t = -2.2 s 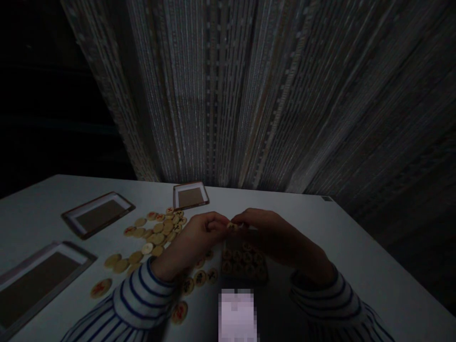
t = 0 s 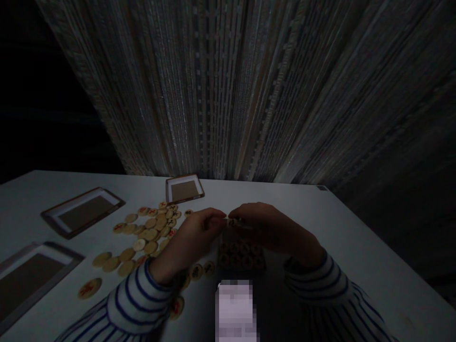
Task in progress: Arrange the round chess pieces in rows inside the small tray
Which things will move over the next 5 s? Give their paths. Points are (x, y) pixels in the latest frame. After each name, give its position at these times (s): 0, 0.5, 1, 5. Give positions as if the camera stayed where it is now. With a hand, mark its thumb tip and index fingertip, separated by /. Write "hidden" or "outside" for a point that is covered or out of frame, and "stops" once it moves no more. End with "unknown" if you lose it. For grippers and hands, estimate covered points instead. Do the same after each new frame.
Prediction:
left hand: (228, 221)/(229, 222) (217, 241)/(223, 240) (214, 245)/(216, 253) (213, 247)/(216, 258)
right hand: (234, 230)/(229, 225) (238, 232)/(233, 228) stops

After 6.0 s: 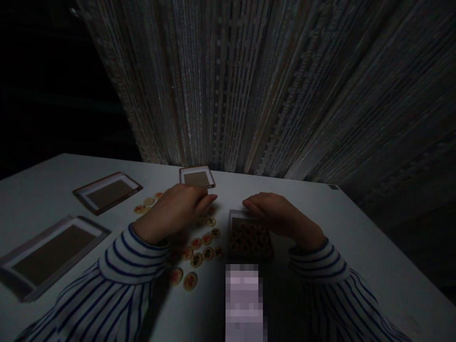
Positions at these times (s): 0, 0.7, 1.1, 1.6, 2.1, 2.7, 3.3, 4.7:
left hand: (214, 198)/(205, 206) (193, 188)/(195, 191) (184, 194)/(190, 193) (178, 193)/(184, 194) (177, 191)/(182, 185) (180, 196)/(184, 187) (182, 210)/(190, 197) (195, 264)/(200, 261)
right hand: (246, 205)/(248, 213) (250, 198)/(243, 194) (240, 200)/(234, 201) (219, 185)/(208, 188) (214, 192)/(204, 186) (227, 196)/(219, 189) (226, 203)/(219, 198) (222, 235)/(216, 234)

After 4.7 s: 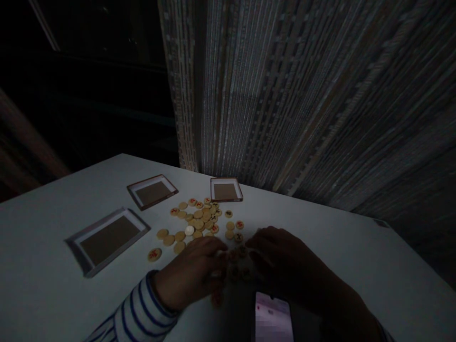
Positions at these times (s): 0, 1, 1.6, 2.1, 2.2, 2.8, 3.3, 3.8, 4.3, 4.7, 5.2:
left hand: (224, 279)/(228, 277) (222, 283)/(225, 275) (228, 267)/(237, 257) (239, 261)/(246, 257) (250, 262)/(256, 259) (266, 278)/(274, 275) (268, 286)/(275, 289) (270, 284)/(275, 281) (274, 284)/(273, 280) (275, 286)/(279, 278) (273, 284)/(280, 279)
right hand: (256, 255)/(248, 253) (261, 259)/(253, 253) (261, 260)/(254, 254) (280, 269)/(268, 265) (287, 273)/(276, 268) (286, 284)/(274, 278) (282, 286)/(272, 279) (286, 285)/(275, 274) (283, 286)/(274, 276) stops

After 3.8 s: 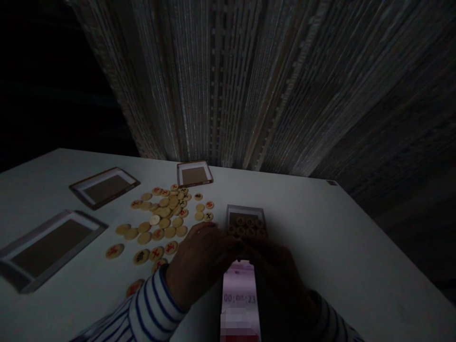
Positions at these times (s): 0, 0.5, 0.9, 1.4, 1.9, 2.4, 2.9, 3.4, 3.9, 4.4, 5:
right hand: (244, 247)/(237, 241) (241, 249)/(235, 242) (243, 249)/(238, 242) (242, 250)/(237, 242) (243, 248)/(240, 244) (243, 249)/(236, 239) (242, 250)/(237, 244) (241, 250)/(235, 242) (243, 250)/(236, 241) (244, 253)/(236, 243) (240, 255)/(233, 242)

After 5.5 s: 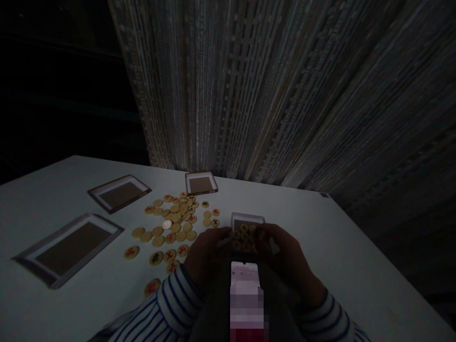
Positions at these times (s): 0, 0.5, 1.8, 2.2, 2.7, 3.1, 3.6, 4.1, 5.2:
round wooden chess piece with black character: (254, 231) (252, 214) hidden hidden hidden hidden hidden hidden hidden
left hand: (227, 242)/(231, 232) (228, 246)/(233, 234) (231, 246)/(236, 238) (233, 246)/(237, 244) (231, 246)/(235, 242) (229, 246)/(235, 241) (231, 248)/(236, 242) (230, 246)/(235, 241) (206, 220)/(208, 220)
right hand: (261, 240)/(254, 229) (254, 220)/(250, 210) (240, 225)/(239, 225) (239, 226)/(240, 227) (239, 227)/(239, 228) (242, 224)/(239, 222) (241, 226)/(240, 228) (241, 227)/(239, 229) (253, 200)/(246, 196)

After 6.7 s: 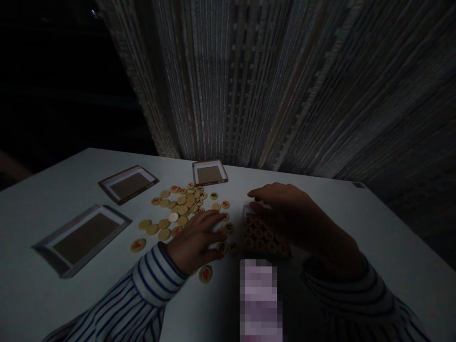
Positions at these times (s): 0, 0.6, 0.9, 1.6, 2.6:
round wooden chess piece with black character: (222, 247) (222, 247) (223, 247) (217, 233) (238, 215)
left hand: (218, 253)/(226, 241) (218, 254)/(226, 244) (221, 249)/(227, 239) (223, 237)/(225, 228) (239, 220)/(241, 211)
right hand: (255, 206)/(250, 199) (252, 207)/(247, 200) (253, 208)/(247, 199) (253, 209)/(247, 200) (269, 211)/(258, 197)

